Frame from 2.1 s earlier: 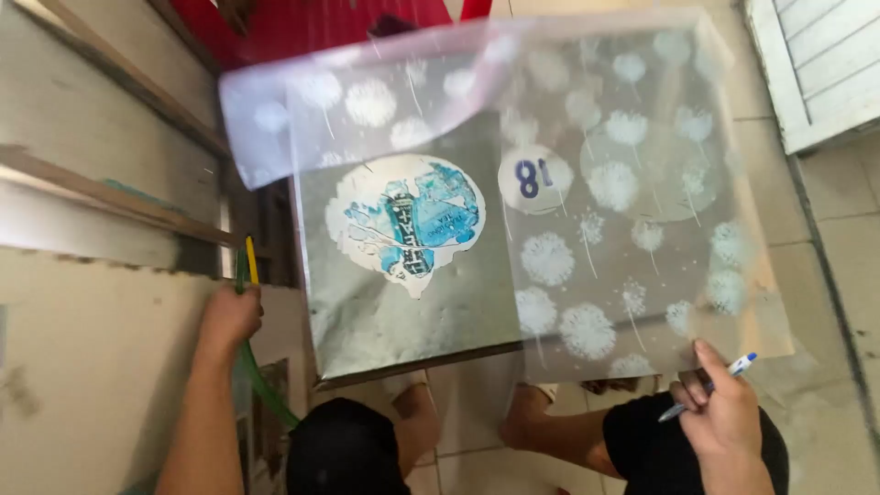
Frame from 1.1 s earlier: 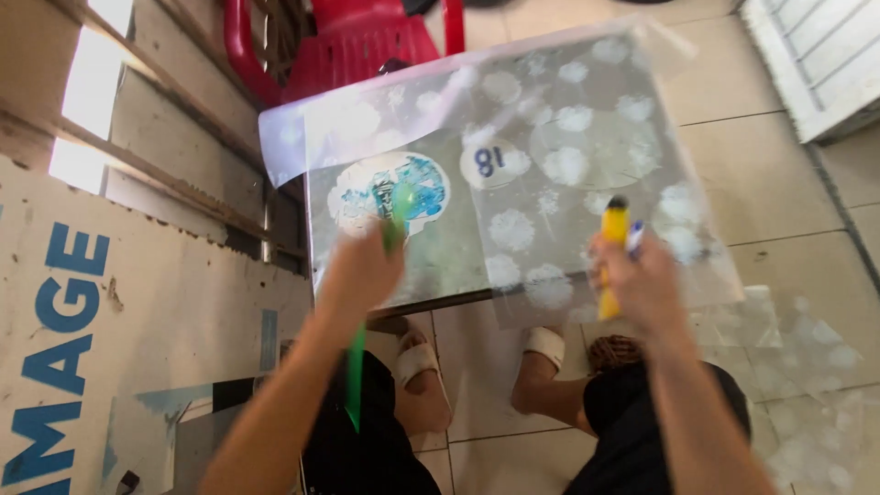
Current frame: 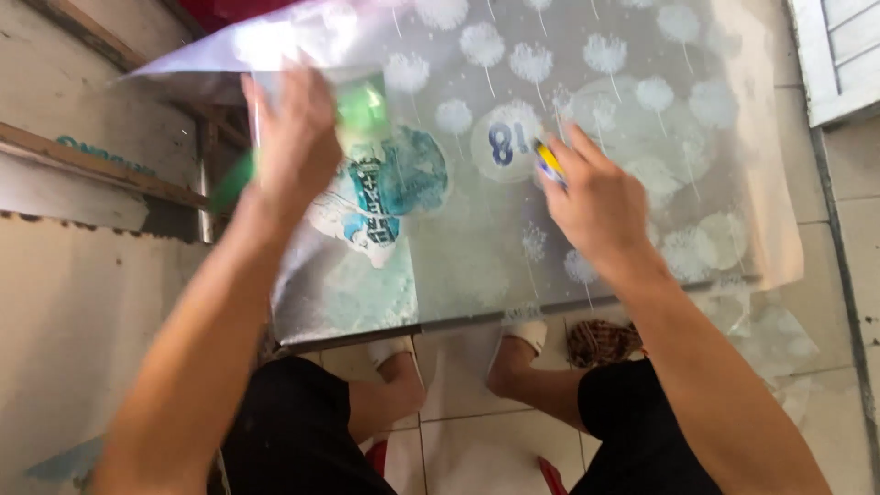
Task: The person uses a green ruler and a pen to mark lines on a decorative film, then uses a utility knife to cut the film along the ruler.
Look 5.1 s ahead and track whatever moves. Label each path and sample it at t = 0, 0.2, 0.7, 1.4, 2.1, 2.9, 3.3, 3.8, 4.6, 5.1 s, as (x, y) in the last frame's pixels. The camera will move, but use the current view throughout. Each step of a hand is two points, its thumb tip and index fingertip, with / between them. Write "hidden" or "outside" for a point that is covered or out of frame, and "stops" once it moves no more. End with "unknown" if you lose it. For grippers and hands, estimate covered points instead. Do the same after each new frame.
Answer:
green plastic ruler: (296, 140) (341, 222) (334, 220) (299, 249) (395, 272) (401, 270) (373, 250) (353, 294) (380, 319) (442, 291)
yellow utility knife: (550, 161) (572, 207) (567, 190) (534, 212) (578, 231) (585, 269) (587, 272) (599, 290) (606, 296) (609, 285)
white and blue pen: (549, 173) (575, 221) (568, 202) (534, 222) (583, 239) (597, 278) (598, 282) (606, 300) (612, 309) (617, 295)
frosted dandelion-pattern film: (529, 144) (529, 148) (535, 161) (531, 167) (527, 155) (534, 161) (531, 156) (541, 155) stops
left hand: (311, 119)/(311, 65) (403, 250)/(448, 203) (407, 227)/(440, 183) (376, 257)/(403, 201) (412, 333)/(468, 301) (436, 313)/(413, 239) (377, 301)/(378, 249) (341, 338)/(350, 291) (356, 337)/(377, 314) (428, 287)/(453, 282)
right hand: (547, 172)/(547, 142) (563, 220)/(570, 184) (557, 204)/(561, 168) (524, 229)/(529, 190) (565, 239)/(580, 220) (568, 272)/(581, 250) (569, 272)/(581, 250) (585, 294)/(592, 269) (595, 305)/(603, 277) (595, 289)/(604, 263)

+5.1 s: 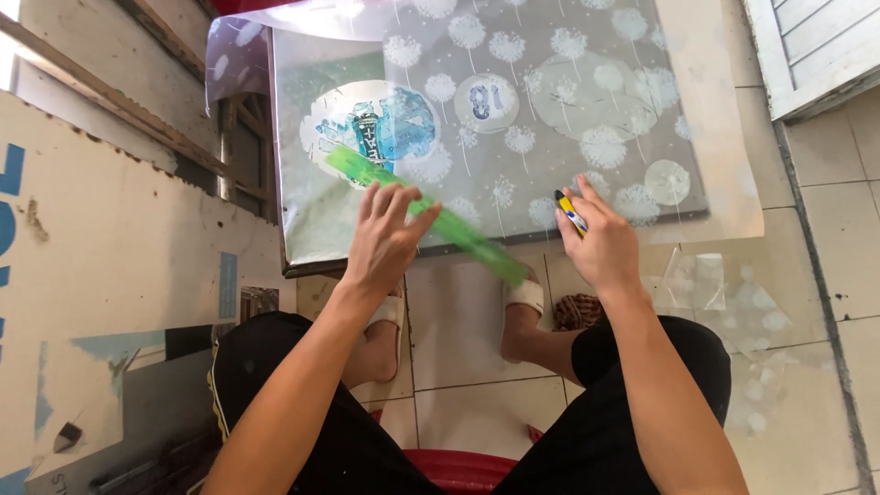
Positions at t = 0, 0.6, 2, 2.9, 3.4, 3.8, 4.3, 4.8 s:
green plastic ruler: (428, 216) (465, 198) (511, 126) (489, 125) (492, 129) (496, 131) stops
yellow utility knife: (569, 212) (573, 227) (498, 137) (464, 141) (494, 138) (470, 128) (659, 138) (577, 221)
white and blue pen: (576, 220) (588, 239) (513, 143) (477, 142) (495, 127) (478, 120) (674, 135) (590, 215)
left hand: (416, 214)/(436, 207) (463, 222)/(453, 187) (435, 158)/(437, 130) (430, 163)/(426, 131) stops
right hand: (557, 214)/(565, 195) (546, 230)/(554, 212) (485, 152)/(491, 135) (458, 147)/(457, 138) (510, 143)/(494, 126) (457, 143)/(487, 134) (633, 150)/(665, 169) (552, 237)/(555, 245)

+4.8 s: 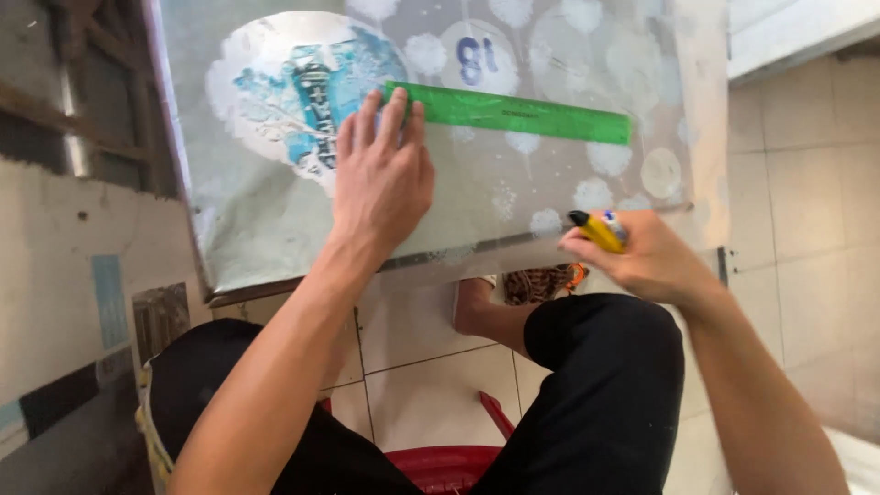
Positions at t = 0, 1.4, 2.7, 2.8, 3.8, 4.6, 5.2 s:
green plastic ruler: (509, 114) (459, 87) (511, 128) (518, 147) (502, 98) (488, 68) (486, 58)
yellow utility knife: (598, 231) outside (483, 322) (489, 342) (575, 286) (534, 122) (532, 118)
white and blue pen: (615, 226) outside (490, 316) (494, 336) (576, 270) (541, 115) (539, 107)
frosted dandelion-pattern film: (502, 83) (502, 83) (493, 86) (494, 98) (476, 91) stops
left hand: (422, 146)/(415, 100) (339, 156)/(335, 150) (429, 180)/(416, 124) (435, 199)/(423, 143) (444, 171)/(404, 111) (439, 137)/(388, 80) (441, 139)/(392, 69)
right hand: (569, 249)/(568, 256) outside (496, 290)/(479, 267) (494, 314)/(481, 286) (535, 281)/(529, 231) (518, 96)/(518, 73) (512, 94)/(520, 65)

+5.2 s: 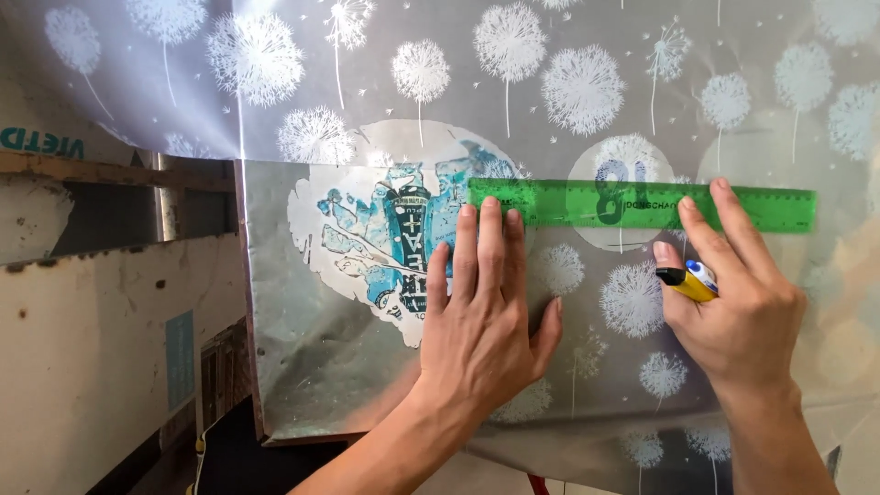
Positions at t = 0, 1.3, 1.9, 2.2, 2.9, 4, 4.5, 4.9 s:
yellow utility knife: (687, 283) (688, 282) (686, 281) (690, 280) (680, 279) (670, 202) (787, 204) (671, 192)
white and blue pen: (701, 272) (704, 272) (702, 271) (705, 270) (694, 267) (694, 194) (809, 162) (697, 186)
left hand: (558, 300)/(512, 214) (563, 302)/(516, 210) (568, 299)/(528, 207) (589, 296)/(555, 211) (640, 299)/(599, 213) (631, 275)/(612, 199) (624, 289)/(608, 201) (618, 286)/(608, 204)
right hand: (664, 243)/(684, 207) (668, 244)/(685, 205) (666, 246)/(685, 203) (668, 247)/(688, 203) (667, 259)/(692, 198) (629, 186)/(640, 193) (689, 181)/(691, 215) (623, 189)/(644, 198)

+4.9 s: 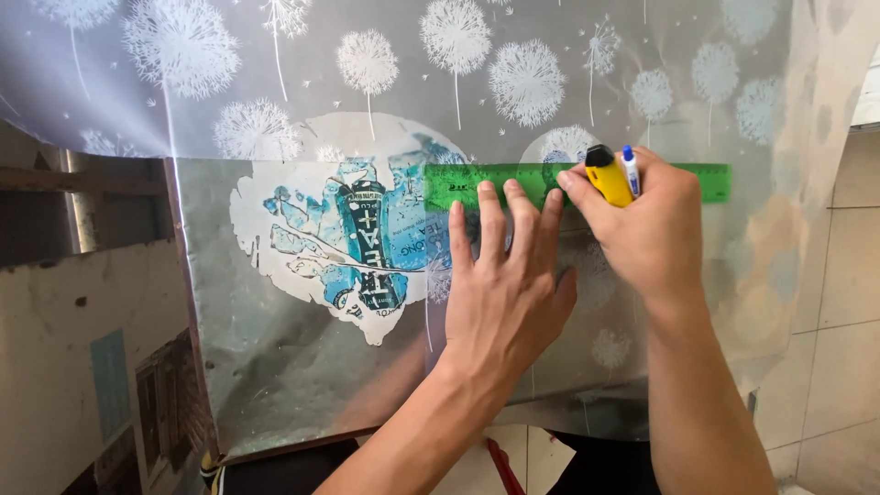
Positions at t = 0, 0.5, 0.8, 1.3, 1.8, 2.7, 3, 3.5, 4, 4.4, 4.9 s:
yellow utility knife: (608, 177) (639, 174) (628, 172) (648, 187) (640, 186) (571, 199) (617, 188) (607, 197) (605, 204) (627, 200) (587, 207)
white and blue pen: (630, 170) (657, 156) (648, 162) (664, 169) (658, 181) (585, 183) hidden hidden hidden hidden hidden
left hand: (566, 268)/(553, 190) (563, 269)/(554, 195) (556, 267)/(548, 203) (552, 269)/(546, 202) (550, 268)/(546, 201) (545, 249)/(542, 205) (540, 255)/(544, 202) (539, 246)/(538, 201) (535, 247)/(537, 200) (538, 249)/(540, 201) (537, 247)/(533, 199)
right hand: (566, 176)/(585, 184) (590, 168)/(597, 182) (576, 188)/(610, 201) (583, 195)/(583, 198) (577, 197)/(576, 199) (569, 203)/(577, 182) (570, 180)/(580, 192) (563, 203)/(557, 194) (565, 205)/(561, 197) (570, 203)/(564, 199) (562, 193)/(576, 199)

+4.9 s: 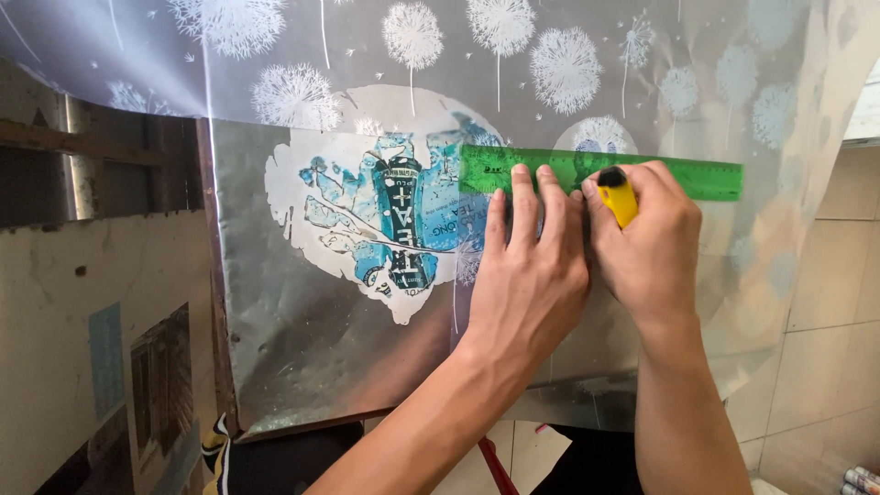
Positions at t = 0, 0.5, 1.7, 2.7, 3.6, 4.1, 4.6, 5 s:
green plastic ruler: (600, 175) (605, 175) (620, 181) (636, 181) stops
yellow utility knife: (617, 197) (830, 338) (716, 475) (595, 482) (642, 418) (632, 405) (628, 415) (648, 433)
white and blue pen: hidden (802, 318) (687, 464) hidden (623, 415) (613, 407) (608, 414) (628, 431)
left hand: (573, 233)/(571, 185) (572, 255)/(575, 190) (586, 266)/(579, 204) (599, 256)/(592, 198) (593, 251)/(589, 196) stops
right hand: (594, 182)/(606, 188) (713, 374)/(724, 366) outside/(627, 488) outside/(630, 473) (589, 434)/(560, 427) (562, 431)/(550, 418) (549, 472)/(622, 442) (558, 467)/(572, 458)

